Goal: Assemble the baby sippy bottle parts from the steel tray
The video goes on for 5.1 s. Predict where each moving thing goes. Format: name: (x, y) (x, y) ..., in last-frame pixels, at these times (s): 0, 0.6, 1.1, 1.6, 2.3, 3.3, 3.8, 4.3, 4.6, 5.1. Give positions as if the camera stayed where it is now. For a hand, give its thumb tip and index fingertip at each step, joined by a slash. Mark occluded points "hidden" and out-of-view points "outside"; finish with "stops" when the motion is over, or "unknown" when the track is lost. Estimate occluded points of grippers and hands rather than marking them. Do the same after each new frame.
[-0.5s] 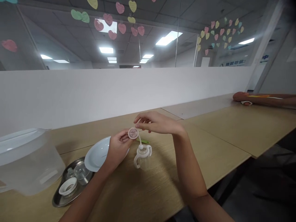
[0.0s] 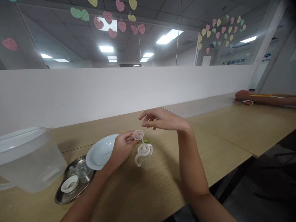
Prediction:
weighted straw with round disc top: (139, 136) (143, 145) (143, 145) (142, 147) (141, 150) (137, 156) stops
white screw collar ring: (70, 184) (70, 184) (70, 184) (70, 184) (70, 184) (62, 194) (61, 199) (99, 138) (107, 125) (104, 125)
clear silicone nipple: (72, 171) (72, 171) (72, 171) (72, 171) (72, 171) (68, 171) (66, 171) (72, 132) (85, 134) (107, 137)
left hand: (142, 138)/(141, 136) (147, 147)/(149, 145) (142, 145)/(145, 151) (142, 145)/(143, 152) (142, 145)/(143, 145) (77, 170)/(73, 173) (68, 168)/(68, 166) (68, 129)/(72, 133) (106, 137)/(106, 134) (99, 124)/(106, 131)
right hand: (143, 125)/(140, 122) (142, 131)/(140, 124) (144, 129)/(142, 123) (144, 127)/(142, 123) (143, 126)/(143, 124) (74, 199)/(69, 201) (72, 198)/(64, 204) (101, 138)/(94, 137) (100, 131)/(102, 127) (103, 143)/(98, 138)

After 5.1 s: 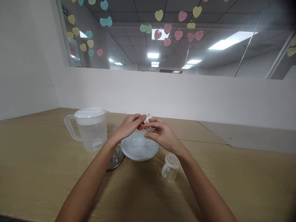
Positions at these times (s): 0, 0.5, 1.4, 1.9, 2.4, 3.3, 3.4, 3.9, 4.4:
white screw collar ring: (148, 119) (143, 121) (145, 122) (150, 122) (150, 124) (155, 120) stops
clear silicone nipple: (150, 129) (154, 126) (145, 123) (150, 122) (151, 126) (156, 125) stops
left hand: (146, 116)/(148, 124) (146, 117)/(147, 123) (143, 112)/(152, 118) (152, 118)/(156, 115) (152, 121)/(155, 118) (156, 122)/(157, 117) (155, 122)/(157, 117) (152, 122)/(158, 115) (151, 123)/(158, 116)
right hand: (145, 134)/(142, 127) (151, 131)/(145, 119) (147, 127)/(142, 120) (153, 124)/(149, 123) (152, 122)/(159, 123) (157, 120)/(156, 118) (157, 121)/(156, 119) (157, 120)/(155, 119) (156, 122)/(155, 122)

